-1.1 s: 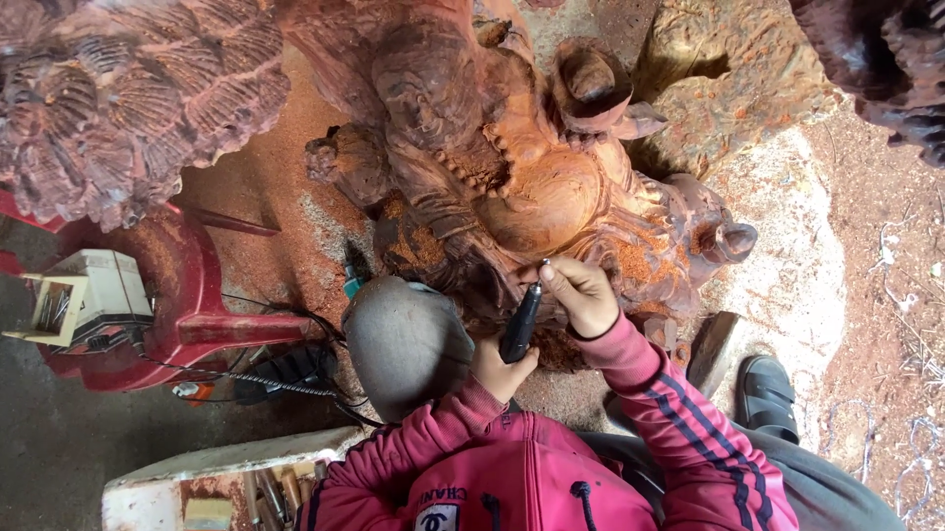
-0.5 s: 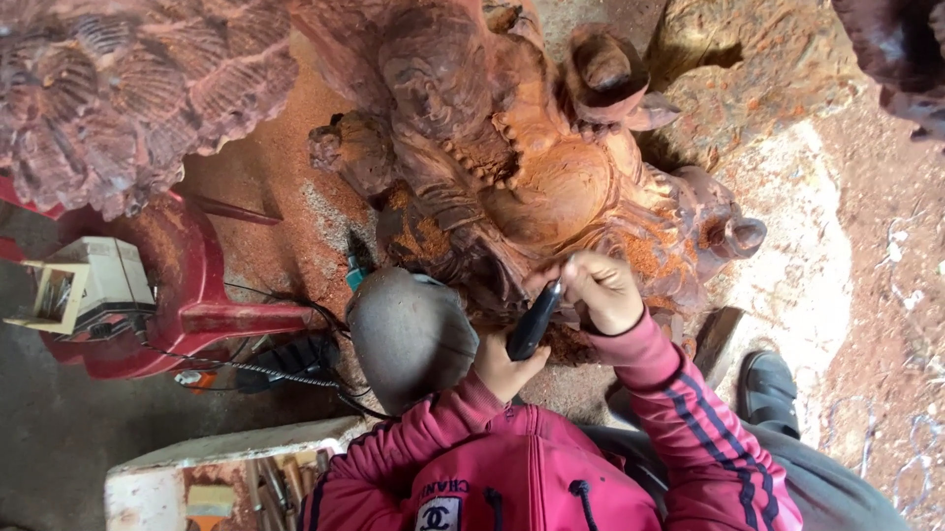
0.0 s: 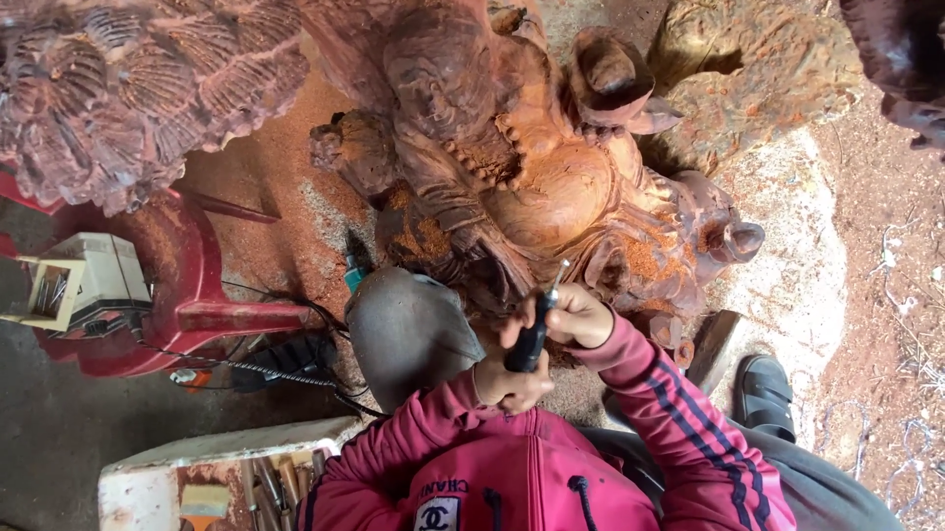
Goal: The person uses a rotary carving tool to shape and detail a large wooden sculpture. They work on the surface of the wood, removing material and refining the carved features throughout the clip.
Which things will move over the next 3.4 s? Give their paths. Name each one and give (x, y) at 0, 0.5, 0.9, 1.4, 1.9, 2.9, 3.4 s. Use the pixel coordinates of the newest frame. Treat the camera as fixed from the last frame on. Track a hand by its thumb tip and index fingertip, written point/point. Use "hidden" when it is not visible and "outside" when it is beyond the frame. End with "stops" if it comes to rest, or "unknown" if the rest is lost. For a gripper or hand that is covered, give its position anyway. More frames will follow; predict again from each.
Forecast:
black rotary carving tool: (533, 330) (518, 314) (536, 318) (541, 343) (511, 348) (357, 311) (348, 324)
left hand: (552, 386)/(534, 389) (543, 348)/(530, 351) (549, 373)/(533, 378) (541, 420)/(509, 416) (526, 394)/(509, 398) (383, 327)/(388, 331) (368, 335)/(376, 361)
right hand: (537, 320)/(508, 329) (507, 303)/(495, 310) (502, 349)/(522, 365) (522, 392)/(537, 391) (489, 380)/(465, 382) (576, 217)/(556, 174) (594, 217)/(573, 218)

